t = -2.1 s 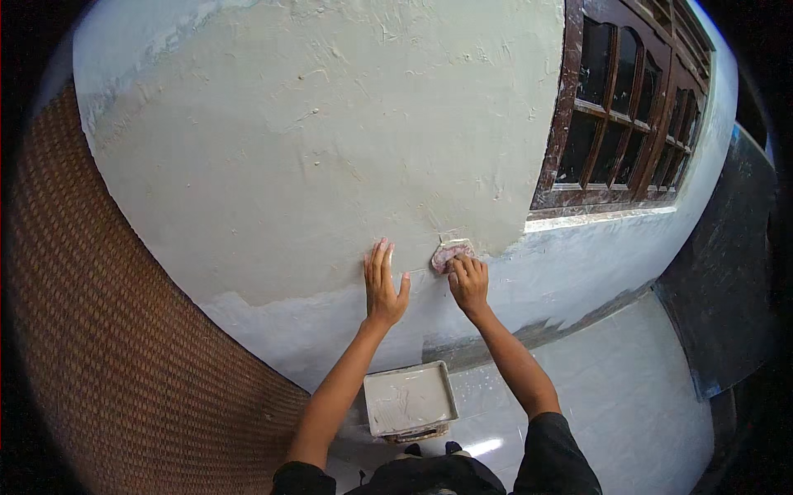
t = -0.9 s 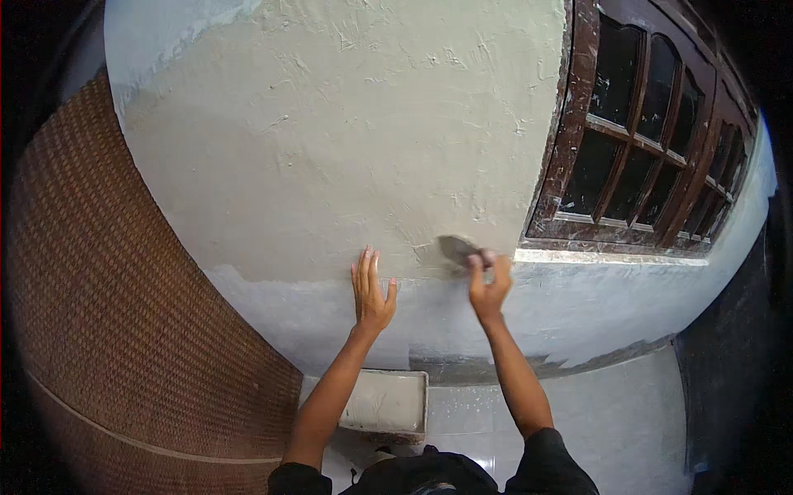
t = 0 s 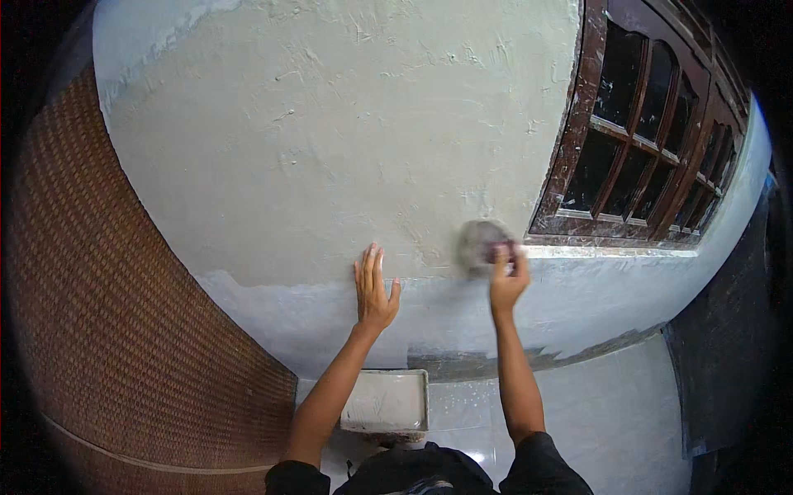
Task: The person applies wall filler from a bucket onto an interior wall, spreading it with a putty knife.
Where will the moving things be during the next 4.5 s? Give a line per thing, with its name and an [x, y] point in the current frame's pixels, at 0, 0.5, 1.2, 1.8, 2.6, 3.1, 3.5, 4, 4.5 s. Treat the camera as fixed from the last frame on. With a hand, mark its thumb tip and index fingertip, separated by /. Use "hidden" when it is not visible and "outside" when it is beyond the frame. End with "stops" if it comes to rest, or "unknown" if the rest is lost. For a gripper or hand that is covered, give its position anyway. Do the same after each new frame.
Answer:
pink plastic putty knife: [488, 245] [449, 266] [518, 260] [443, 271] [446, 275] [493, 261] [488, 250] [528, 256] [532, 267]
right hand: [490, 250]/[494, 243] [475, 265]/[478, 258] [515, 266]/[519, 263] [468, 273]/[470, 268] [473, 280]/[476, 274] [491, 268]/[494, 262] [499, 255]/[503, 249] [528, 261]/[530, 256] [523, 270]/[525, 266]

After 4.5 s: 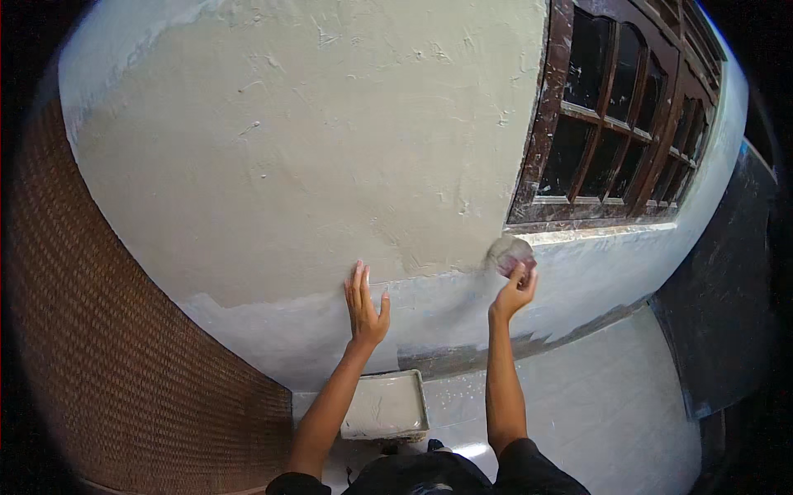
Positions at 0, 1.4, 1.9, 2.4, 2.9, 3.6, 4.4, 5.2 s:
pink plastic putty knife: [512, 256] [477, 264] [441, 273] [481, 278] [401, 387] [399, 422] [400, 401] [392, 431]
right hand: [503, 260]/[504, 256] [486, 271]/[489, 267] [460, 275]/[464, 267] [488, 288]/[492, 283] [408, 385]/[408, 381] [408, 423]/[403, 420] [411, 403]/[405, 399] [405, 429]/[396, 427]

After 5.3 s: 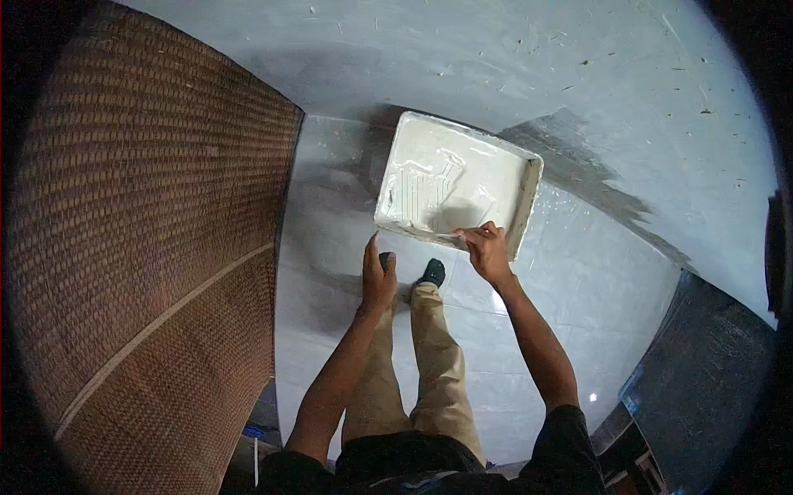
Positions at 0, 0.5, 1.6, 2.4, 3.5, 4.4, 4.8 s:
pink plastic putty knife: [451, 235] [454, 235] [619, 201] hidden [695, 73] hidden hidden
left hand: [391, 254]/[376, 232] [390, 254]/[374, 234] [479, 155]/[452, 87] unknown
right hand: [469, 240]/[458, 233] [471, 235]/[460, 226] [636, 220]/[623, 191] unknown

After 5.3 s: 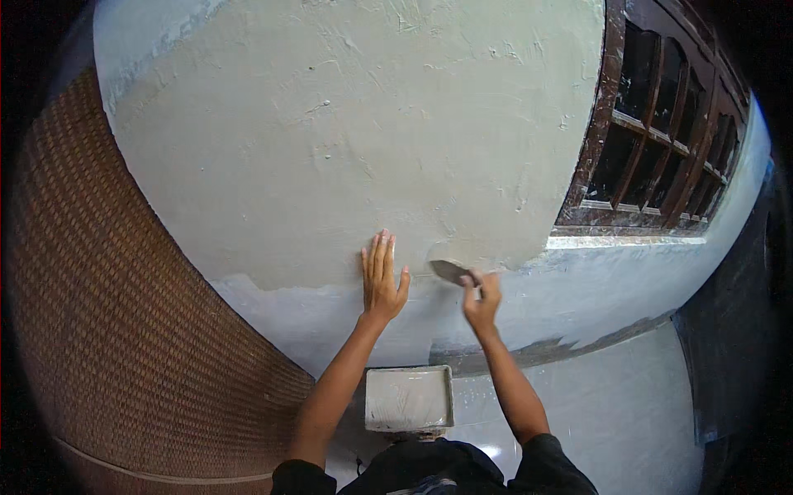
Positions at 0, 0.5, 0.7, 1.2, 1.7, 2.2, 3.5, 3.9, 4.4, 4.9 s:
pink plastic putty knife: [452, 272] [446, 275] [517, 263] [510, 268] [451, 261] [447, 251] [489, 255] [547, 265] [527, 264] [485, 263]
right hand: [465, 278]/[470, 271] [461, 279]/[465, 272] [520, 270]/[525, 266] [516, 277]/[522, 273] [464, 267]/[469, 258] [468, 251]/[475, 242] [499, 260]/[505, 255] [548, 272]/[554, 268] [533, 273]/[538, 269] [493, 269]/[498, 264]

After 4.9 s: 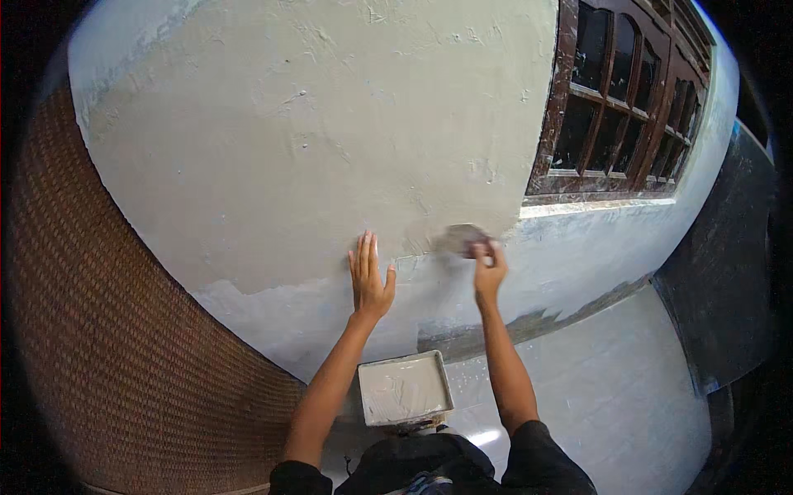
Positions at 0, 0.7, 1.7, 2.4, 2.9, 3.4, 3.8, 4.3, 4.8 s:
pink plastic putty knife: [468, 241] [493, 231] [515, 228] [528, 231] [508, 235] [484, 235] [500, 237] [519, 238] [488, 244]
right hand: [476, 246]/[481, 242] [501, 242]/[505, 235] [522, 237]/[529, 232] [536, 238]/[541, 233] [519, 240]/[522, 235] [496, 242]/[500, 234] [511, 243]/[515, 238] [527, 246]/[531, 239] [504, 248]/[508, 241]

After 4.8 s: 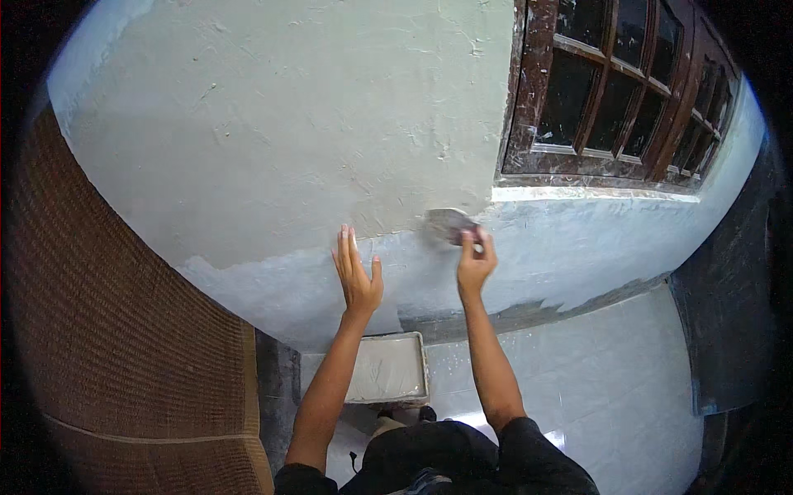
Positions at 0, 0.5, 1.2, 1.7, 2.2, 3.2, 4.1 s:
pink plastic putty knife: [452, 226] [485, 226] [466, 223] [456, 221] [478, 222] [488, 222] [460, 211]
right hand: [471, 233]/[477, 225] [502, 236]/[507, 230] [481, 229]/[488, 222] [476, 225]/[482, 218] [486, 227]/[492, 222] [493, 229]/[496, 225] [468, 217]/[475, 209]

